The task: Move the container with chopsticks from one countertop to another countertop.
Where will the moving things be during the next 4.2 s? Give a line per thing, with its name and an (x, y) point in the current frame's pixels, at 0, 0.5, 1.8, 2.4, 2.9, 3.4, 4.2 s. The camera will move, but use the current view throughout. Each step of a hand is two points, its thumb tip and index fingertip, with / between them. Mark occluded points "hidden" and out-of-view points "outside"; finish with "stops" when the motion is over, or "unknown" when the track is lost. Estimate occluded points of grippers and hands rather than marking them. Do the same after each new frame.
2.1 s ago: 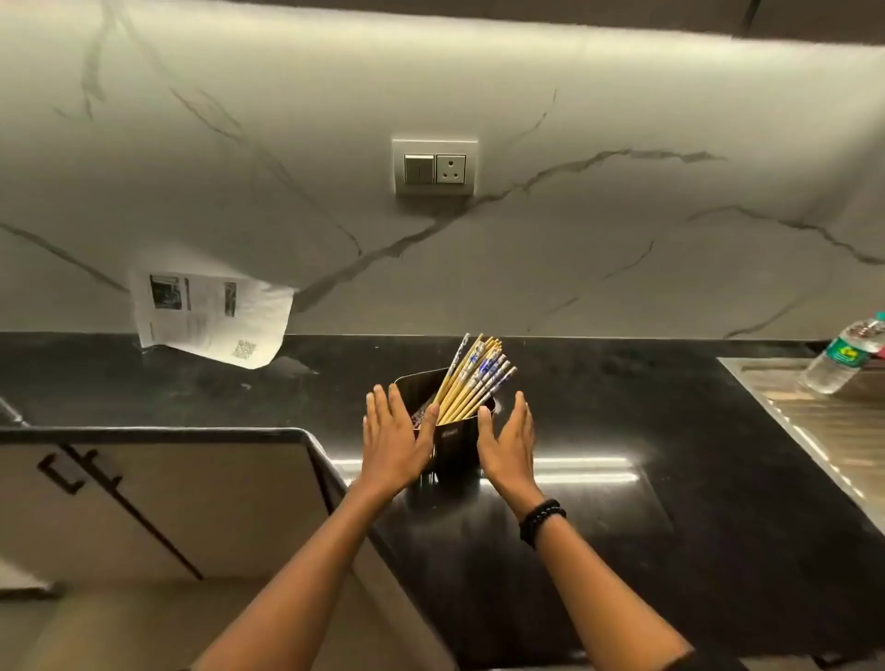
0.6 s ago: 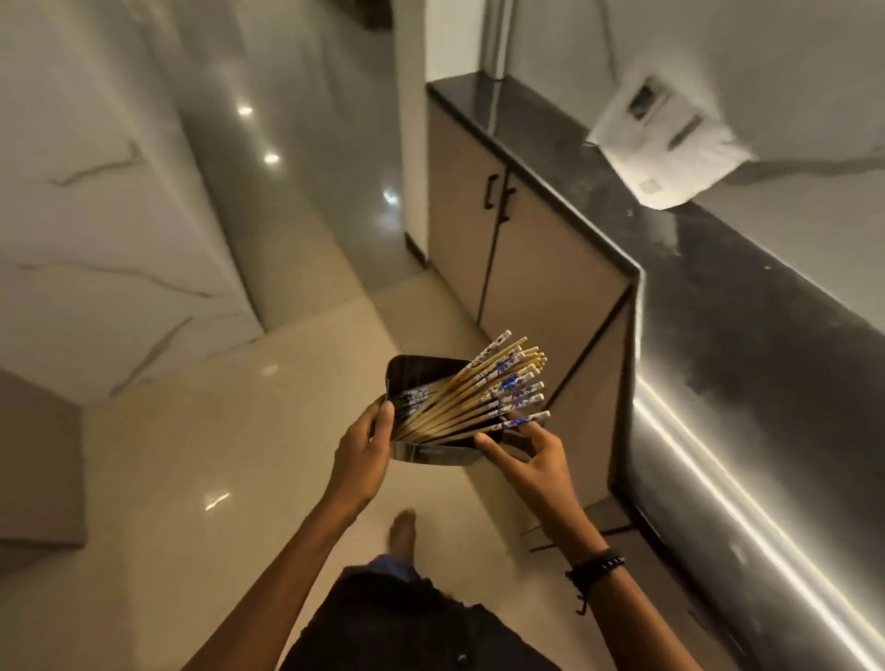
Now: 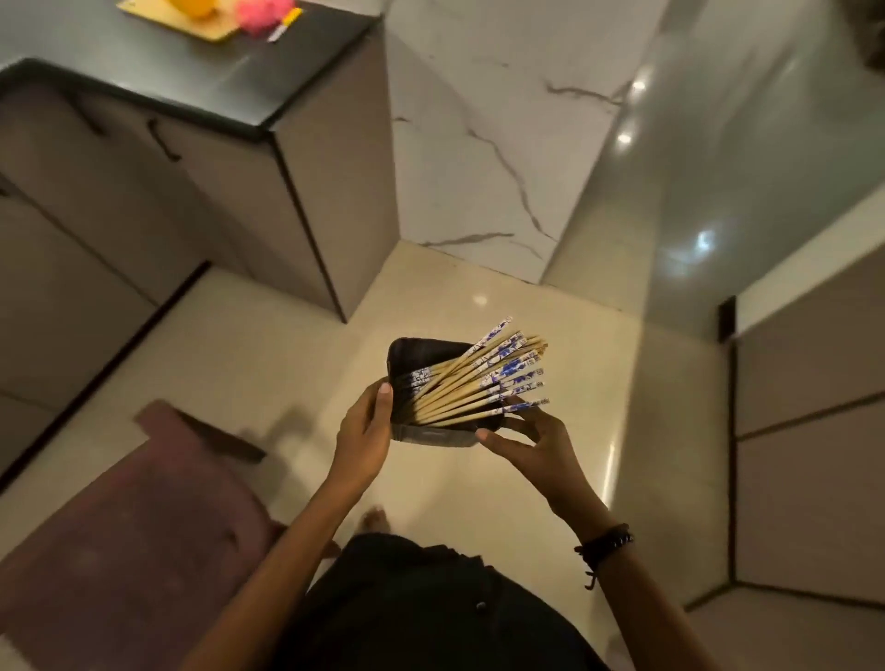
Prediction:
black chopstick container: (442, 394) (233, 332) outside outside outside outside outside
left hand: (387, 385)/(406, 384) (168, 346)/(183, 340) outside outside outside outside outside
right hand: (481, 434)/(491, 401) (271, 349)/(277, 321) outside outside outside outside outside

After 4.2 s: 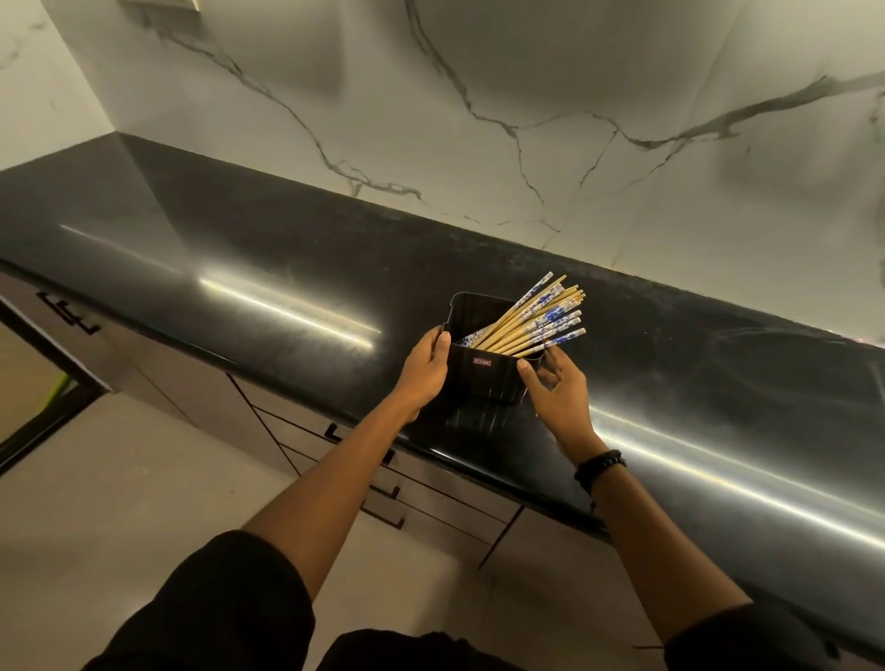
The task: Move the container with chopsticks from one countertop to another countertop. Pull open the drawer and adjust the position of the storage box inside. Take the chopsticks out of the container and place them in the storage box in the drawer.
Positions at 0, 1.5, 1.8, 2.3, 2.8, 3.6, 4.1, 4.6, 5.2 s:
kitchen drawer with black handle: (362, 443) (354, 457) (330, 487) (342, 474) (340, 480) (378, 462) stops
white slotted storage box: hidden hidden (404, 454) (404, 454) (366, 506) (358, 487) stops
left hand: (446, 333)/(450, 332) (371, 453)/(354, 487) (333, 508)/(315, 525) (346, 469)/(350, 462) (309, 517)/(302, 513) (293, 475)/(298, 455) (325, 430)/(332, 410) (379, 405)/(352, 394) (378, 409)/(358, 399)
right hand: (520, 365)/(531, 341) (413, 470)/(410, 463) (400, 503)/(408, 507) (397, 492)/(404, 500) (370, 558)/(395, 529) (394, 533)/(408, 504) (420, 427)/(450, 416) (534, 332)/(567, 327) (530, 294)/(561, 276)

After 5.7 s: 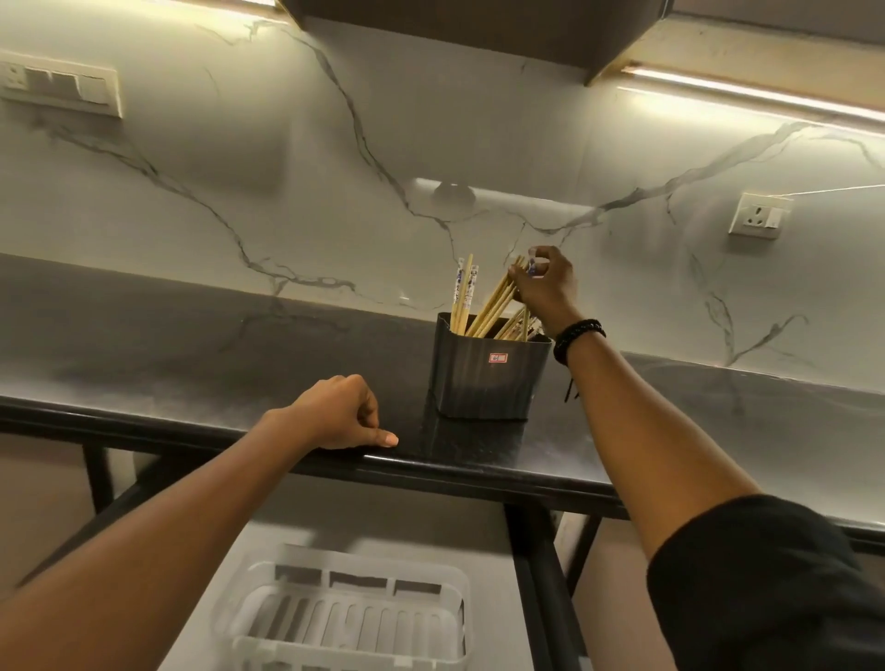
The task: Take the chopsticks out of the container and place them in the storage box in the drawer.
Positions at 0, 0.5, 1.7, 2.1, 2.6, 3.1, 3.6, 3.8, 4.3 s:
bunch of blue-patterned wooden chopsticks: (498, 302) (510, 304) (521, 361) (434, 447) (414, 452) (413, 541) (423, 586) (417, 614) (382, 637)
left hand: (396, 440)/(368, 440) (398, 432)/(373, 436) (395, 414)/(407, 439) (363, 421)/(391, 431) (333, 412)/(350, 414) (348, 446)/(365, 464) (403, 503)/(411, 509) (420, 524)/(429, 531) (422, 542)/(435, 571)
right hand: (512, 266)/(529, 254) (509, 291)/(512, 303) (565, 336)/(554, 339) (482, 429)/(462, 424) (488, 438)/(453, 446) (455, 476)/(456, 498) (456, 470)/(428, 484) (431, 485)/(397, 505) (416, 508)/(407, 536)

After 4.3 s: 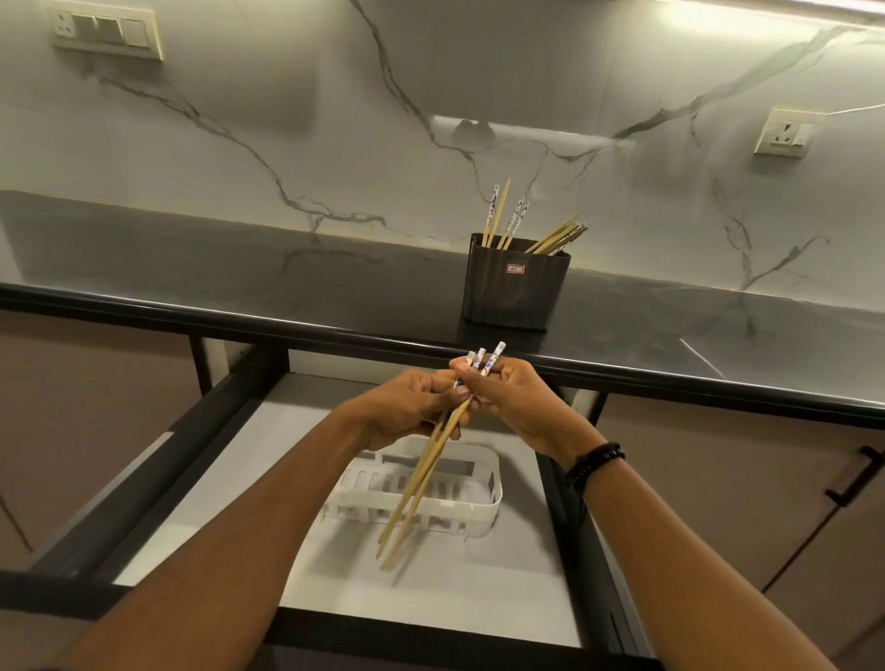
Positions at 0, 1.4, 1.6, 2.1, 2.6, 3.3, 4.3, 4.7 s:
bunch of blue-patterned wooden chopsticks: (436, 450) (412, 353) (408, 352) (397, 353) (390, 357) (405, 355) (405, 364) (399, 380)
left hand: (463, 391)/(472, 412) (407, 339)/(426, 340) (403, 337)/(421, 339) (412, 339)/(433, 341) (411, 343)/(429, 344) (416, 343)/(430, 342) (396, 350)/(408, 350) (386, 362)/(391, 362)
right hand: (458, 363)/(451, 385) (533, 327)/(467, 331) (523, 331)/(471, 327) (505, 340)/(473, 334) (484, 355)/(476, 341) (505, 345)/(481, 337) (483, 378)/(473, 364) (475, 396)/(469, 385)

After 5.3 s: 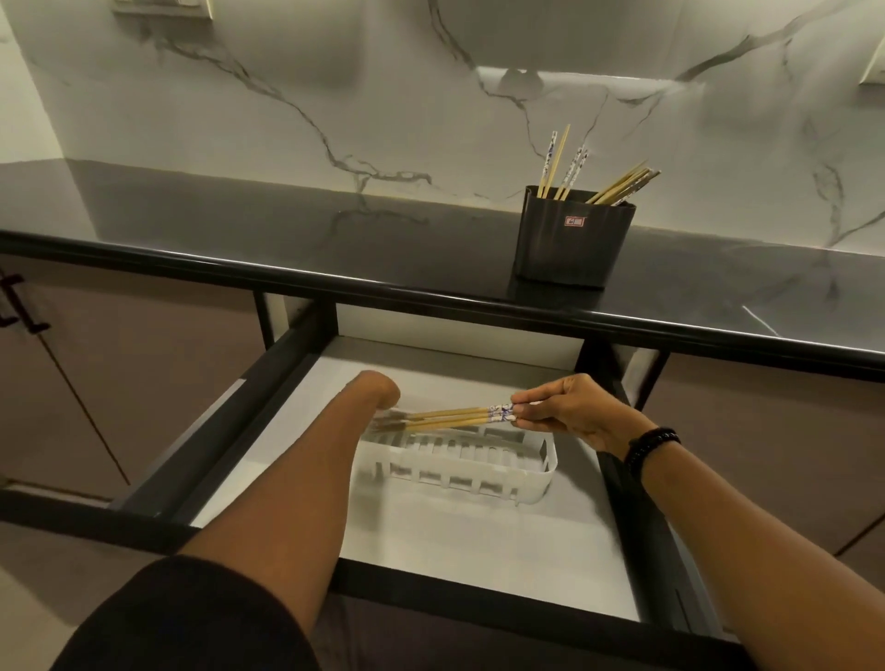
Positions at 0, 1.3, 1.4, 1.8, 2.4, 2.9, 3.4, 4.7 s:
bunch of blue-patterned wooden chopsticks: (463, 416) (460, 451) stops
bunch of blue-patterned wooden chopsticks: hidden hidden hidden (607, 185) (646, 160) (555, 257) (512, 285) (511, 391)
left hand: (387, 396)/(381, 399) (500, 296)/(469, 281) (503, 299)/(474, 276) (500, 299)/(470, 283) (497, 295)/(473, 311) (488, 279)/(490, 281) (466, 277)/(473, 277) (519, 335)/(525, 347)
right hand: (519, 415)/(515, 411) (604, 194)/(651, 200) (601, 183)/(642, 193) (602, 166)/(614, 187) (685, 137)/(686, 150) (605, 257)/(595, 265) (566, 288)/(554, 292) (553, 297)/(527, 313)

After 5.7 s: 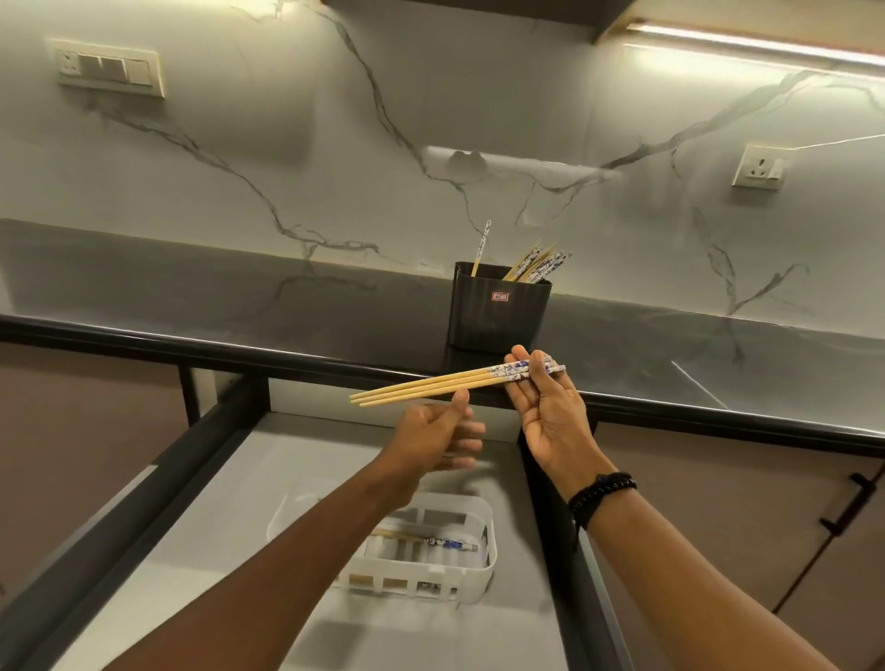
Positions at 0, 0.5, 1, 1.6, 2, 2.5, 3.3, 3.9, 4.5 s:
bunch of blue-patterned wooden chopsticks: (458, 382) (400, 373) (406, 371) (396, 372) (388, 376) (387, 375) (395, 374) (417, 469) (394, 525)
left hand: (466, 394)/(478, 419) (408, 361)/(420, 360) (408, 360)/(420, 361) (403, 360)/(421, 358) (404, 365)/(419, 364) (405, 364)/(420, 364) (391, 359)/(406, 360) (316, 427)/(312, 426) (335, 468)/(302, 463)
right hand: (533, 358)/(528, 351) (502, 355)/(474, 359) (511, 352)/(477, 352) (503, 363)/(474, 358) (482, 388)/(472, 375) (478, 392)/(463, 386) (478, 403)/(466, 390) (487, 457)/(478, 455) (455, 512)/(453, 512)

